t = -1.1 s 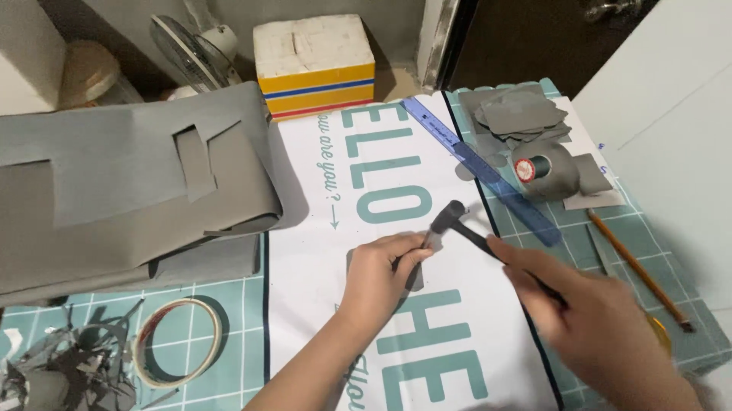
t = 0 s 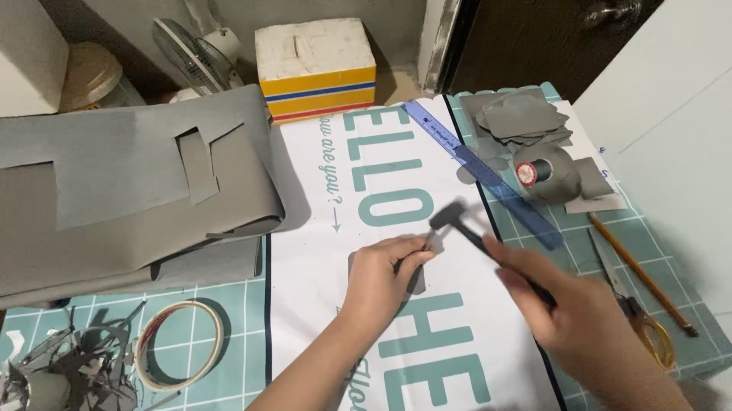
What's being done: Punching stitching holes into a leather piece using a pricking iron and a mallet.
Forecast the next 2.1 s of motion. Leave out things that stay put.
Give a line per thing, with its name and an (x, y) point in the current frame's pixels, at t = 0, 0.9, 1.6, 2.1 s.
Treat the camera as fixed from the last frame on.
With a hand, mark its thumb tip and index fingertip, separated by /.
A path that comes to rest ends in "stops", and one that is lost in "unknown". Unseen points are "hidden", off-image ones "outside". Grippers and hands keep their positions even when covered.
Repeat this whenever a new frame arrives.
small black mallet: (480, 243) (479, 202) (494, 229) (505, 219)
metal pricking iron: (421, 249) (401, 232) (414, 249) (420, 255)
left hand: (429, 253)/(431, 244) (420, 246)/(413, 241) (431, 253)/(428, 255) (429, 256)/(420, 254)
right hand: (540, 294)/(519, 246) (482, 234)/(476, 236) (455, 253)/(479, 257) (470, 245)/(479, 255)

